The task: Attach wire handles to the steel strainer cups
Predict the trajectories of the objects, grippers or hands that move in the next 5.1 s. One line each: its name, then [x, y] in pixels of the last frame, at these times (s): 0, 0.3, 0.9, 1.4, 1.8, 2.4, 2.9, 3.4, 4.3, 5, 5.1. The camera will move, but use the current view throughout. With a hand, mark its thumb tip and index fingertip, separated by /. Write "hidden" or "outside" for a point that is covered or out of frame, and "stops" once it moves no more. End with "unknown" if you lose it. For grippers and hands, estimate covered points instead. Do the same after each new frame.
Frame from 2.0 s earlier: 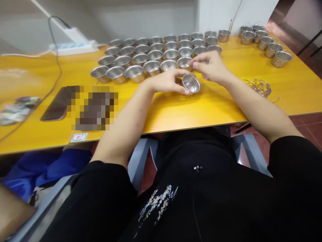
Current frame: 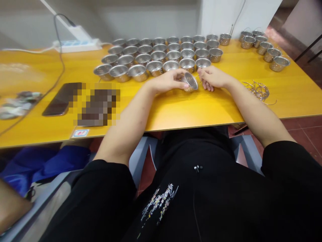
perforated steel strainer cup: [190, 82] [190, 80] [188, 78] [188, 80] [188, 82] [186, 77] [186, 74] [185, 72] [183, 68] stops
left hand: [190, 90]/[191, 79] [189, 84]/[190, 79] [188, 81]/[189, 76] [189, 83]/[189, 77] [191, 86]/[190, 79] [194, 91]/[191, 72] [196, 83]/[191, 70] unknown
right hand: [187, 69]/[201, 80] [188, 65]/[202, 77] [184, 60]/[198, 76] [182, 63]/[196, 78] [180, 70]/[194, 82] [180, 68]/[196, 81] [181, 69]/[193, 82] [178, 67]/[195, 79] [179, 68]/[192, 81] [184, 81]/[187, 84] [184, 82]/[188, 85]

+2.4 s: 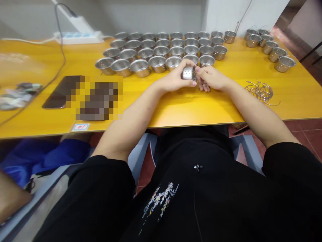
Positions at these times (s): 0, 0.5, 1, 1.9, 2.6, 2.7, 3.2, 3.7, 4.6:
perforated steel strainer cup: [189, 74] [189, 71] [188, 69] [186, 65] [185, 65] [185, 66] [187, 68] stops
left hand: [196, 88]/[194, 69] [198, 81]/[194, 67] unknown
right hand: [183, 65]/[198, 79] [183, 66]/[195, 80] [180, 63]/[197, 77] [182, 65]/[194, 79] [186, 79]/[189, 82] [186, 79]/[190, 83] [182, 83]/[194, 86] [183, 84]/[193, 86] [182, 76]/[194, 76]

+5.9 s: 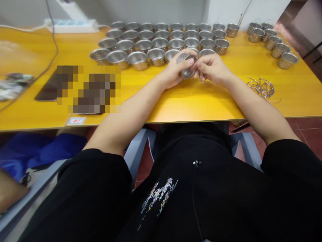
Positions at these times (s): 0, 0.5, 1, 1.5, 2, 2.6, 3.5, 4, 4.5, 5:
left hand: [194, 60]/[195, 56] [195, 62]/[193, 53] [199, 65]/[195, 55] [201, 69]/[196, 56] [200, 73]/[195, 56] [199, 71]/[195, 58] [201, 74]/[195, 60] [202, 75]/[196, 60] [200, 74]/[196, 59] [200, 72]/[195, 58]
right hand: [182, 62]/[197, 71] [184, 56]/[197, 69] [179, 72]/[194, 75] [182, 79]/[193, 78] [181, 81]/[195, 81] [182, 82]/[196, 79] stops

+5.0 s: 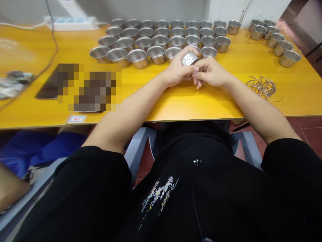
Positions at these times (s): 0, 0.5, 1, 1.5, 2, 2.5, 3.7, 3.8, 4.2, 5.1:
left hand: [200, 70]/[195, 56] [201, 71]/[196, 56] [199, 68]/[196, 56] [200, 70]/[196, 56] [203, 67]/[196, 55] [202, 65]/[194, 56] [205, 70]/[195, 60] [205, 70]/[196, 60] [206, 72]/[196, 60] [209, 70]/[195, 56]
right hand: [183, 80]/[194, 76] [183, 81]/[194, 76] [181, 77]/[195, 75] [180, 78]/[195, 75] [181, 77]/[195, 75] [179, 70]/[197, 73] [183, 64]/[198, 72] [184, 64]/[198, 73] [181, 63]/[199, 72] [180, 64]/[198, 71]

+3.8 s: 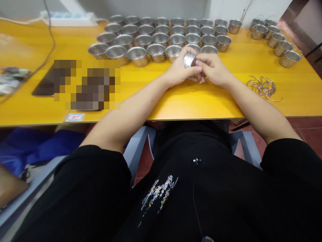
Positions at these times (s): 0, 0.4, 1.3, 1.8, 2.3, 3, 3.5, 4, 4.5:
left hand: [206, 69]/[196, 59] [207, 71]/[196, 58] [209, 69]/[196, 54] [199, 75]/[194, 50] [201, 75]/[197, 51] [207, 74]/[199, 50] [205, 74]/[197, 51] [205, 77]/[200, 52] [206, 76]/[201, 52]
right hand: [184, 62]/[199, 72] [182, 61]/[199, 70] [181, 62]/[198, 70] [183, 61]/[199, 69] [187, 63]/[202, 70] [185, 64]/[202, 71] [186, 68]/[201, 72] [187, 69]/[202, 73] [186, 71]/[202, 73]

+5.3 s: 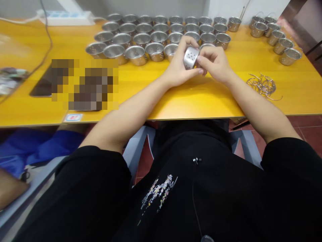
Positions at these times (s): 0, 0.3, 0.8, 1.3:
perforated steel strainer cup: [191, 58] [189, 55] [190, 54] [234, 41]
curved wire handle: [198, 59] [198, 55] [199, 49] [239, 30]
left hand: [204, 71]/[206, 43] [202, 64]/[205, 40] [204, 67]/[203, 46] [202, 78]/[199, 58]
right hand: [188, 61]/[202, 67] [190, 62]/[200, 64] [193, 56]/[202, 62] [240, 32]/[237, 32]

